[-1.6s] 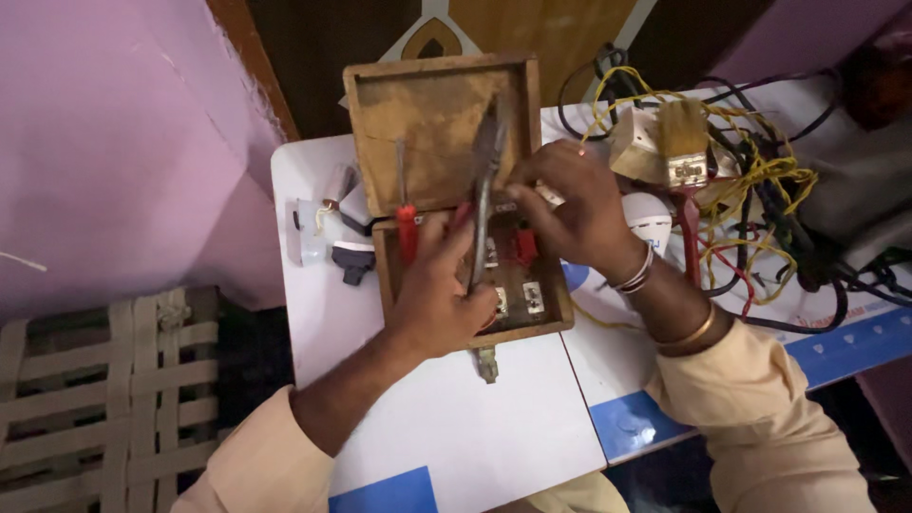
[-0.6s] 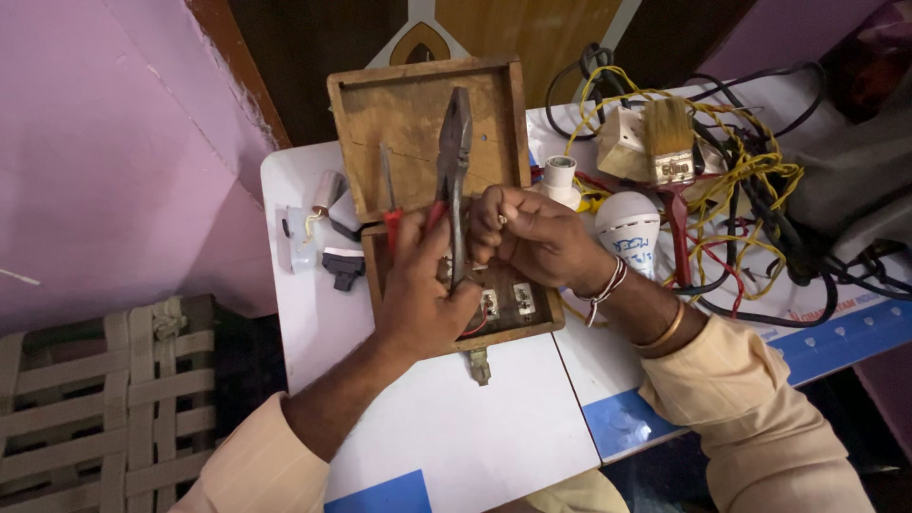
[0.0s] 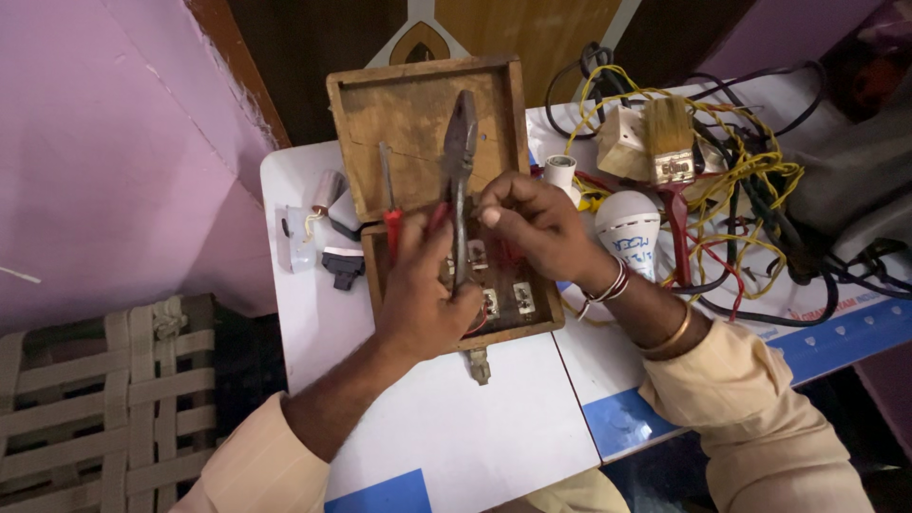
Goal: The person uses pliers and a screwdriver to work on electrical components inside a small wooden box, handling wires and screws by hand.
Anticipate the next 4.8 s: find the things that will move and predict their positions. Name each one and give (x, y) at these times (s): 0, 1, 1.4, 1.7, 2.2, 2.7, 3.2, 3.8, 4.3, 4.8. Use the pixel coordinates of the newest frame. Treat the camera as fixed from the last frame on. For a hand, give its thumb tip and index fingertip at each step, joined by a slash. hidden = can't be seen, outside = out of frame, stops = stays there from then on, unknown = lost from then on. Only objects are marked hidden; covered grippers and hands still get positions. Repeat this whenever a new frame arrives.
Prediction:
tiny metal contact piece: (477, 212) hidden hidden hidden hidden hidden (509, 196) (491, 209) (491, 213) (497, 207)
right hand: (489, 217)/(486, 216) (481, 236)/(485, 229) (470, 257)/(478, 246) (470, 250)/(476, 239) (471, 251)/(473, 238) (477, 241)/(477, 231) (519, 185)/(504, 193) (504, 202)/(492, 198) stops

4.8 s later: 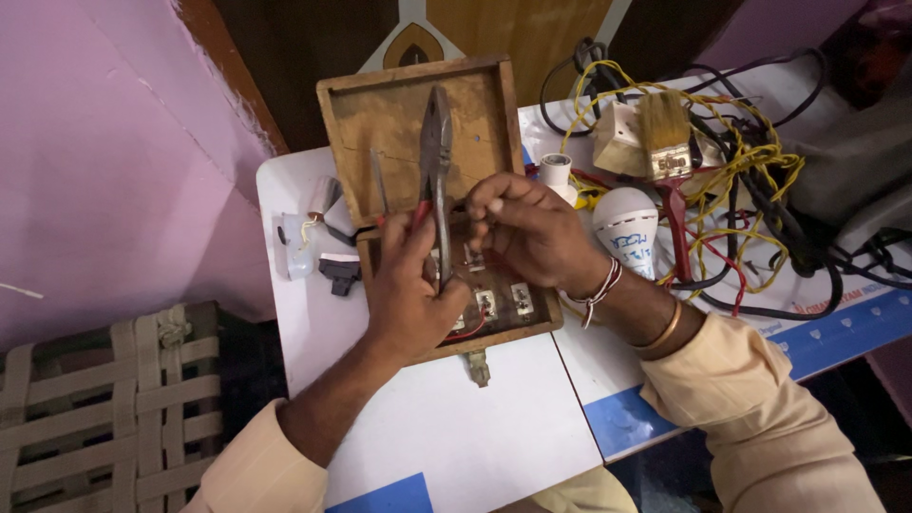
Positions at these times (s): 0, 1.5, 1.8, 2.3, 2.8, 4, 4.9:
red-handled steel pliers: (436, 178) (439, 179) (441, 180) (442, 181) (442, 181) (454, 194) (448, 191)
tiny metal contact piece: (486, 209) (487, 210) (489, 206) (497, 193) (492, 198) hidden hidden
left hand: (454, 280)/(440, 205) (455, 280)/(436, 205) (455, 282)/(440, 207) (455, 281)/(441, 208) (455, 281)/(442, 211) (460, 293)/(458, 211) (456, 288)/(446, 207)
right hand: (497, 202)/(483, 204) (500, 208)/(490, 208) (502, 202)/(489, 206) (513, 185)/(492, 193) (503, 189)/(488, 200) (462, 228)/(466, 217) (461, 249)/(460, 240)

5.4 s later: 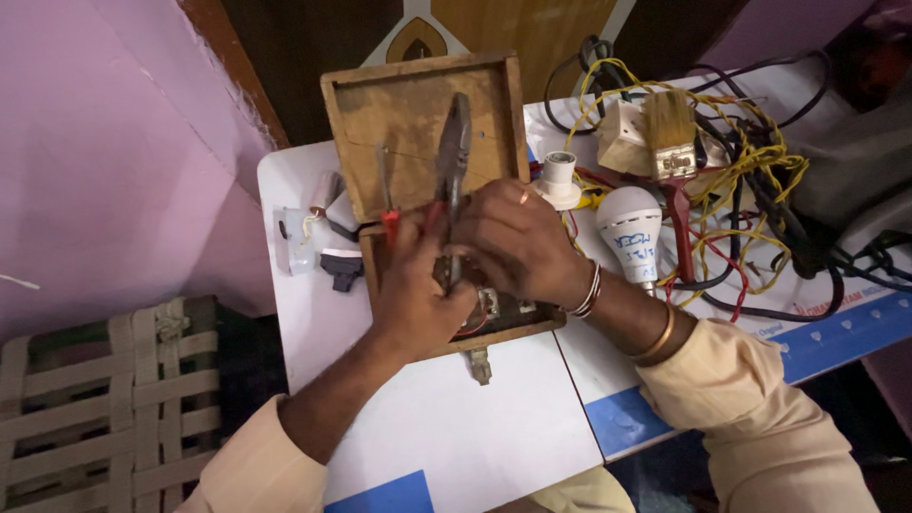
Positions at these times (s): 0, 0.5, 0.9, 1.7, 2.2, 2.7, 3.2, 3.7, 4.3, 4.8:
right hand: (461, 265)/(457, 249) (473, 264)/(457, 245) (471, 273)/(458, 257) (476, 277)/(461, 261) (475, 264)/(465, 262) (489, 217)/(479, 206) (482, 209)/(475, 195) (480, 227)/(468, 207) (472, 283)/(460, 260) (477, 293)/(454, 266)

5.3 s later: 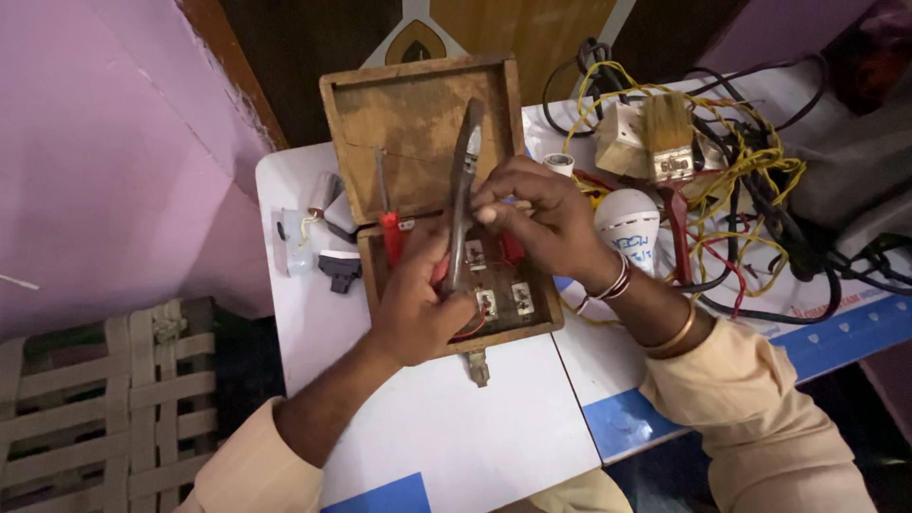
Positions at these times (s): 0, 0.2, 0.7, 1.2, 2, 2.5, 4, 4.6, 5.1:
red-handled steel pliers: (460, 192) (461, 193) (458, 191) (459, 194) (453, 188) (439, 168) stops
tiny metal contact piece: hidden hidden hidden hidden hidden (472, 251) (471, 246) (480, 225) (480, 222)
left hand: (460, 294)/(465, 210) (463, 298)/(474, 214) (465, 291)/(475, 225) (471, 293)/(466, 224) (463, 291)/(462, 207) (471, 264)/(456, 200) stops
right hand: (485, 217)/(480, 209) (478, 217)/(472, 208) (468, 276)/(457, 257) (477, 277)/(449, 260) (489, 200)/(485, 193) (476, 237)/(470, 261) (481, 245)/(477, 234) (493, 219)/(480, 217) (494, 215)/(479, 217)

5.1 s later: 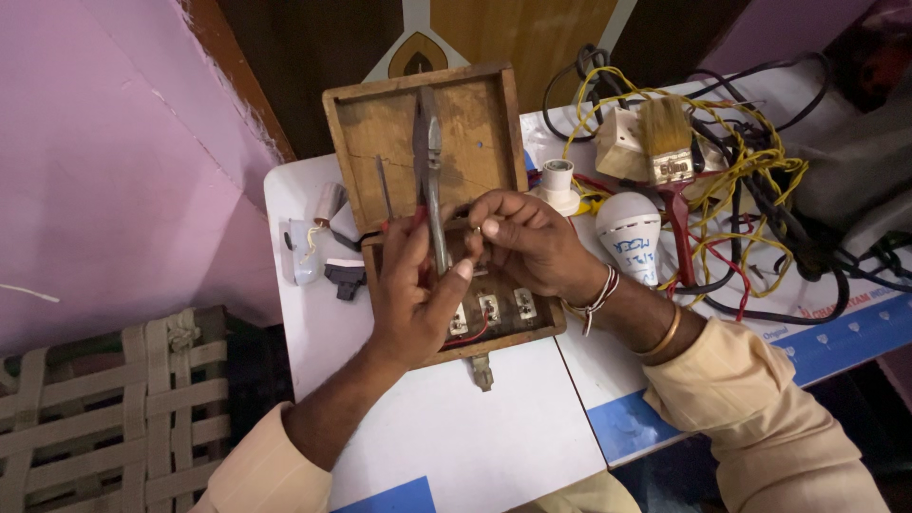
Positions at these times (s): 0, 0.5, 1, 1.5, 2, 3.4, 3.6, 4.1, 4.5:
red-handled steel pliers: (429, 178) (434, 178) (434, 178) (436, 180) (441, 183) (449, 197) stops
left hand: (464, 267)/(447, 208) (466, 268)/(450, 208) (469, 268)/(450, 208) (469, 269)/(448, 210) (468, 276)/(445, 209) (471, 289)/(448, 213) stops
right hand: (491, 222)/(476, 225) (495, 223)/(481, 228) (498, 221)/(486, 231) (496, 225)/(486, 227) (486, 229)/(472, 221) (473, 273)/(455, 239) (470, 270)/(449, 234) (469, 283)/(447, 252) (469, 283)/(445, 242)

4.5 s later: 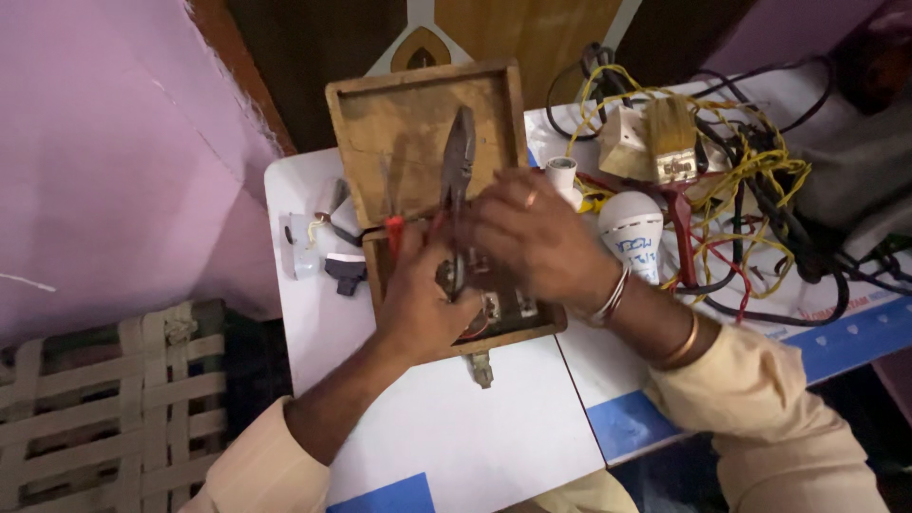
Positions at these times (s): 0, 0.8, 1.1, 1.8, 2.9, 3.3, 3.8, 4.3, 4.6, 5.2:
red-handled steel pliers: (455, 197) (459, 191) (460, 195) (461, 192) (439, 184) (434, 176) (469, 134) (465, 135) (462, 135) (451, 136)
tiny metal contact piece: hidden hidden hidden hidden hidden (489, 251) (519, 211) (517, 217) (517, 221) (502, 218)
left hand: (471, 290)/(454, 214) (469, 291)/(464, 208) (468, 292)/(465, 209) (477, 292)/(476, 223) (474, 273)/(451, 202) (484, 264)/(446, 204) (513, 221)/(483, 160) (517, 225)/(479, 157) (514, 230)/(477, 161) (503, 225)/(469, 158)
right hand: (474, 281)/(451, 240) (479, 205)/(474, 192) (479, 216)/(471, 196) (473, 272)/(466, 220) (499, 215)/(486, 227) (500, 234)/(485, 251) (533, 204)/(512, 210) (528, 208)/(517, 214) (527, 214)/(515, 219) (515, 220)/(504, 218)

